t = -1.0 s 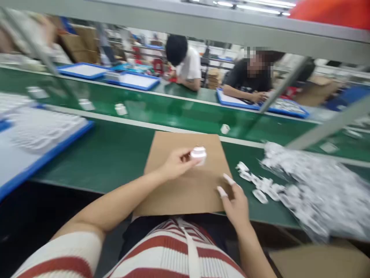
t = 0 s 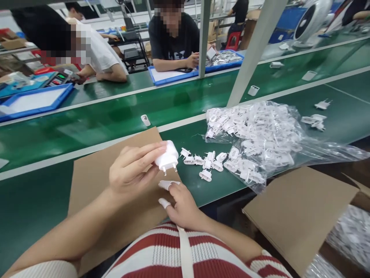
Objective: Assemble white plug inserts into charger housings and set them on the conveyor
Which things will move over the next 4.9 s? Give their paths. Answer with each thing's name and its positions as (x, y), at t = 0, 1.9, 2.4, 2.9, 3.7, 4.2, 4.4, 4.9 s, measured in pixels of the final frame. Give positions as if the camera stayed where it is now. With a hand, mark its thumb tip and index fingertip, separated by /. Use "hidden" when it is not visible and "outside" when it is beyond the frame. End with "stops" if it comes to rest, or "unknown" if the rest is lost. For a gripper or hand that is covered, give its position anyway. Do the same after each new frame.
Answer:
white charger housing: (167, 157) (26, 168) (26, 168) (26, 168) (26, 168) (26, 168) (26, 168) hidden
white charger housing: (145, 120) hidden (114, 141) (136, 193) (136, 180) (135, 181) stops
white plug insert: hidden (192, 162) hidden hidden (137, 175) (135, 175) (135, 178) (139, 176)
left hand: (156, 160)/(170, 151) (110, 148)/(120, 138) (110, 150)/(114, 142) (142, 197)/(139, 191) (142, 184)/(147, 175) (141, 184)/(147, 176) (141, 184)/(145, 180) (140, 185)/(147, 174)
right hand: (163, 202)/(159, 187) (194, 164)/(191, 160) unknown

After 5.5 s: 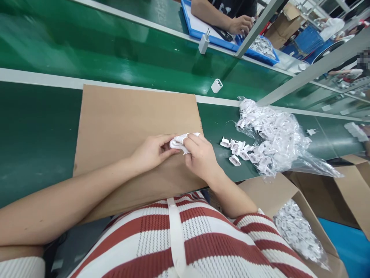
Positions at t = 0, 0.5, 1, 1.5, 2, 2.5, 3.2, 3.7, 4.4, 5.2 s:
white charger housing: (176, 144) (177, 146) (186, 160) (192, 162) (186, 164) (193, 154) (119, 43) outside stops
white charger housing: (217, 86) (217, 86) (217, 86) (217, 86) (217, 86) (217, 86) (217, 86) (189, 72) (186, 139) (181, 138)
white plug insert: hidden hidden hidden hidden hidden hidden (233, 145) (223, 142) (195, 152) (183, 134)
left hand: (180, 150)/(181, 143) (181, 150)/(180, 147) (191, 168)/(197, 163) (180, 171)/(208, 151) (182, 167)/(206, 149) (184, 158)/(185, 146) (128, 58)/(107, 27) (170, 82)/(160, 74) (182, 145)/(180, 135) (182, 145)/(178, 136)
right hand: (188, 148)/(176, 144) (183, 153)/(184, 133) (194, 174)/(213, 150) (198, 169)/(218, 150) (200, 170)/(207, 173) (189, 158)/(195, 135) (228, 146)/(234, 140) (223, 151)/(222, 138) (202, 156)/(193, 155) (190, 139)/(180, 134)

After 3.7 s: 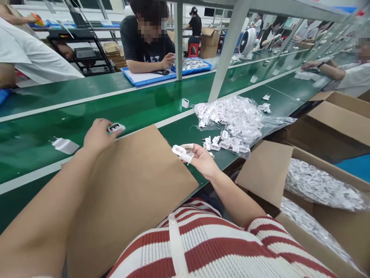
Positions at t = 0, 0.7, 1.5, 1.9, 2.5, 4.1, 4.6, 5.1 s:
white charger housing: (116, 128) (137, 168) (132, 169) (133, 168) (138, 166) (111, 192) (92, 155) (67, 138)
white plug insert: (179, 151) (171, 169) (151, 162) (151, 161) (151, 161) hidden hidden hidden
left hand: (127, 130)/(118, 129) (156, 170)/(154, 162) (155, 170)/(153, 164) (154, 170)/(153, 162) (154, 169)/(150, 172) (124, 196)/(131, 171) (118, 154)/(114, 148) (89, 140)/(55, 121)
right hand: (180, 159)/(181, 148) (179, 169)/(171, 172) (159, 162)/(149, 163) (160, 163)/(151, 166) (158, 163)/(149, 166) (147, 183)/(145, 160) (191, 153)/(184, 146) (187, 150)/(191, 142)

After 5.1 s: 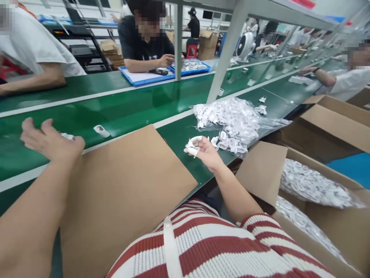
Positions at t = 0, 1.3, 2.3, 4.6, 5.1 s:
white charger housing: (68, 137) (18, 162) (18, 162) hidden hidden
white charger housing: (102, 131) (138, 169) (146, 165) (34, 141) (34, 141)
white plug insert: (191, 147) (155, 162) (148, 161) hidden hidden
pile of white plug inserts: (230, 122) (230, 122) (230, 122) (223, 118) (216, 119)
left hand: (88, 139)/(54, 119) (157, 168)/(155, 163) (150, 168)/(147, 170) (97, 133)/(84, 124) (100, 133)/(89, 124)
right hand: (187, 150)/(192, 143) (164, 162)/(157, 159) (153, 163)/(147, 161) (225, 109)/(232, 105) (217, 120)/(215, 117)

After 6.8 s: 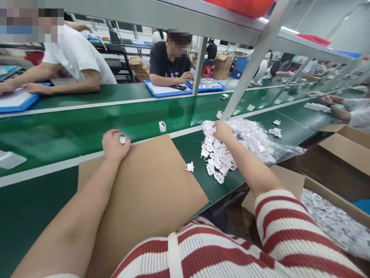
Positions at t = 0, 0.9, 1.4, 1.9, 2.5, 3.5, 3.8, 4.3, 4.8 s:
white charger housing: (162, 126) (162, 156) (162, 180) (164, 180) (165, 179) (169, 188) (167, 194) (165, 190) (162, 197)
white plug insert: hidden (194, 195) (178, 182) (167, 177) (166, 177) hidden hidden hidden hidden
right hand: (215, 135)/(213, 128) (193, 199)/(192, 184) (179, 184)/(179, 175) (176, 179)/(167, 179) (175, 179)/(167, 181) (175, 192)/(169, 185) (175, 198)/(170, 190) (170, 201)/(172, 184) (168, 202)/(165, 185)

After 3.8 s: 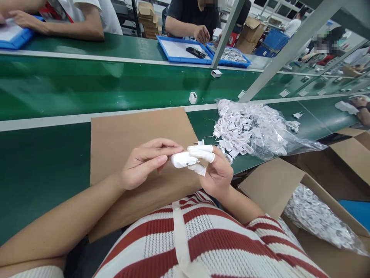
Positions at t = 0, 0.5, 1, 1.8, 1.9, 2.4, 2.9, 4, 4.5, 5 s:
white charger housing: (182, 160) (180, 156) (176, 163) (172, 174) stops
left hand: (168, 158)/(182, 152) (180, 165)/(186, 153) (176, 152)/(177, 165) (167, 162)/(169, 171) (167, 162)/(169, 171) (169, 163)/(170, 170) (166, 148)/(162, 170) (170, 160)/(171, 168) (170, 158)/(171, 167) (171, 157)/(170, 167)
right hand: (191, 165)/(193, 154) (186, 166)/(193, 149) (182, 168)/(185, 150) (177, 184)/(181, 158) (176, 185)/(181, 158) (176, 185)/(182, 158) (173, 185)/(179, 157) (175, 184)/(181, 155) stops

